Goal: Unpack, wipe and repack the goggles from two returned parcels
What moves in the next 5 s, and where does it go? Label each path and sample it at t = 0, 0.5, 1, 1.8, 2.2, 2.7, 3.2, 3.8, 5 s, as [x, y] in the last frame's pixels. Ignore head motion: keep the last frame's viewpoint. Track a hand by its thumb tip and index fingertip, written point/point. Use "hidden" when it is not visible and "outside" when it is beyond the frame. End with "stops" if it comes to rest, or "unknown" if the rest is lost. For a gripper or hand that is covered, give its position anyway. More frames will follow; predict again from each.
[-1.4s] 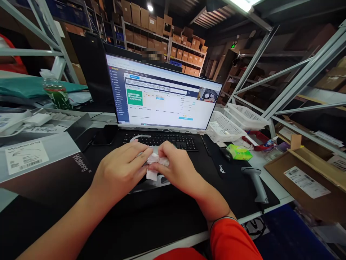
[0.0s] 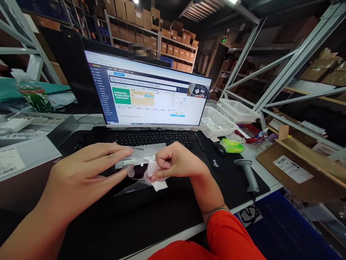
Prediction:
clear safety goggles: [139, 166] [124, 158] [130, 153] [133, 159] [140, 162] [137, 162] [136, 166] [137, 162] [144, 148]
white cleaning wipe: [156, 175] [162, 156] [155, 141] [143, 154] [158, 139] [146, 156] [151, 175] [128, 182] [137, 162]
left hand: [122, 162]/[131, 150] [96, 153]/[94, 141] [106, 151]/[113, 140] [122, 155]/[128, 145] [125, 157]/[132, 148] [127, 157]/[135, 151] [129, 160]/[137, 150] [130, 162]/[141, 159] [139, 161]/[140, 146]
right hand: [147, 181]/[171, 163] [161, 157]/[182, 150] [155, 136]/[167, 136] [145, 148]/[145, 150] [164, 125]/[164, 126] [145, 140]/[143, 138] [144, 174]/[166, 161] [123, 169]/[155, 168] [135, 157]/[159, 160]

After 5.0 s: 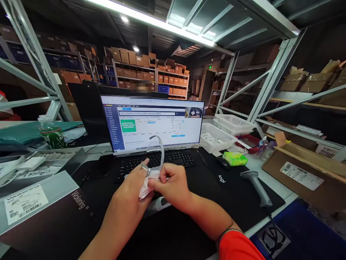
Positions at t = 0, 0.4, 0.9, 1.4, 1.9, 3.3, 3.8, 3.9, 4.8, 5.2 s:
clear safety goggles: [152, 172] [153, 170] [154, 175] [152, 174] [156, 176] [167, 178] [163, 179] [164, 178] [153, 185] [152, 190]
white cleaning wipe: [147, 186] [149, 175] [162, 165] [161, 172] [166, 166] hidden [167, 166] [168, 164] [174, 163] [167, 197]
left hand: [148, 185]/[149, 170] [148, 182]/[149, 172] [150, 181]/[151, 173] [146, 182]/[151, 176] [150, 185]/[154, 179] [161, 189]/[160, 184] [161, 185]/[159, 182] [162, 187]/[160, 184] [141, 188]/[143, 185] [144, 191]/[153, 186]
right hand: [145, 180]/[166, 182] [147, 169]/[164, 172] [157, 159]/[173, 166] [155, 164]/[174, 168] [157, 165]/[171, 167] unknown

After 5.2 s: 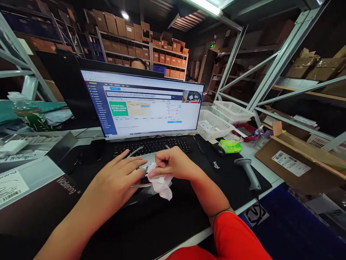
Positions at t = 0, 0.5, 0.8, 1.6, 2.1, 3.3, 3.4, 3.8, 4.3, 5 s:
clear safety goggles: [146, 176] [147, 180] [146, 169] [151, 176] [151, 175] [151, 179] [150, 177] [150, 178] [150, 170] [134, 157]
white cleaning wipe: [161, 183] [166, 186] [151, 191] [173, 181] [176, 140] [152, 173] [161, 173] [149, 174] [176, 141] [141, 162]
left hand: [137, 177]/[147, 172] [136, 177]/[144, 176] [139, 173]/[144, 176] [137, 177]/[143, 176] [132, 177]/[134, 175] [140, 174]/[144, 173] [137, 175]/[141, 174] [138, 172]/[143, 173] [136, 170]/[137, 169] [137, 162]/[132, 159]
right hand: [140, 176]/[166, 166] [152, 186]/[171, 170] [143, 180]/[161, 173] [155, 186]/[176, 164] [181, 128]/[186, 130] [155, 177]/[159, 164] [161, 178]/[169, 165] [151, 178]/[164, 171] [178, 142]/[190, 140] [136, 157]/[158, 159]

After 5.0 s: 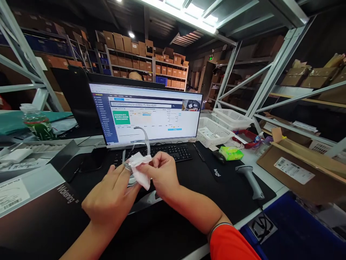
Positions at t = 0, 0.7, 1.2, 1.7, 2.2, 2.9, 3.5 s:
clear safety goggles: [135, 165] [129, 168] [126, 167] [141, 171] [152, 189] [152, 186] [130, 171]
white cleaning wipe: [141, 169] [141, 155] [138, 152] [169, 141] [162, 186] [170, 184] [143, 186]
left hand: [137, 170]/[132, 166] [128, 171]/[128, 163] [124, 171]/[122, 162] [124, 175]/[129, 172] [141, 188]/[150, 183] [142, 183]/[149, 178] [134, 162]/[134, 158]
right hand: [136, 164]/[157, 166] [130, 150]/[159, 154] [127, 143]/[155, 146] [168, 141]/[182, 146] [163, 188]/[177, 176] [171, 185]/[187, 173] [146, 185]/[156, 192]

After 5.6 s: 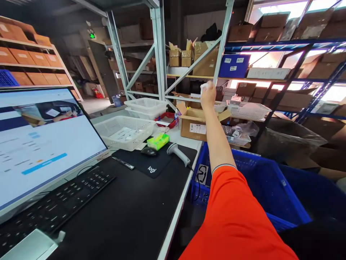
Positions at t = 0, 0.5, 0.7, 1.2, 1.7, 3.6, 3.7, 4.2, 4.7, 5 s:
clear safety goggles: hidden hidden hidden hidden [0, 150] outside outside outside outside hidden
right hand: [199, 89]/[198, 86] [146, 127]/[142, 127] [74, 224]/[26, 251] unknown

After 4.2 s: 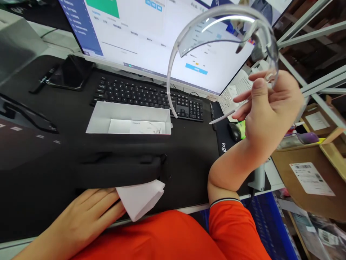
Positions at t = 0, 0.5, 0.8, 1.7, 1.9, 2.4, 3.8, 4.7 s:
clear safety goggles: [231, 35] [138, 90] [110, 137] [214, 107] [222, 153] [185, 212] outside [141, 203]
translucent white sleeve bag: [139, 198] [131, 198] [131, 198] [131, 198] [131, 198] [129, 205] outside [131, 205]
left hand: [108, 211]/[132, 205] [102, 120]/[71, 80] [5, 161]/[70, 159] unknown
right hand: [261, 78]/[249, 78] [189, 89]/[181, 95] [160, 109]/[152, 115] [247, 122]/[238, 123] [250, 178]/[238, 168] [214, 225]/[206, 210] [152, 251]/[146, 242] [159, 201]/[155, 202]

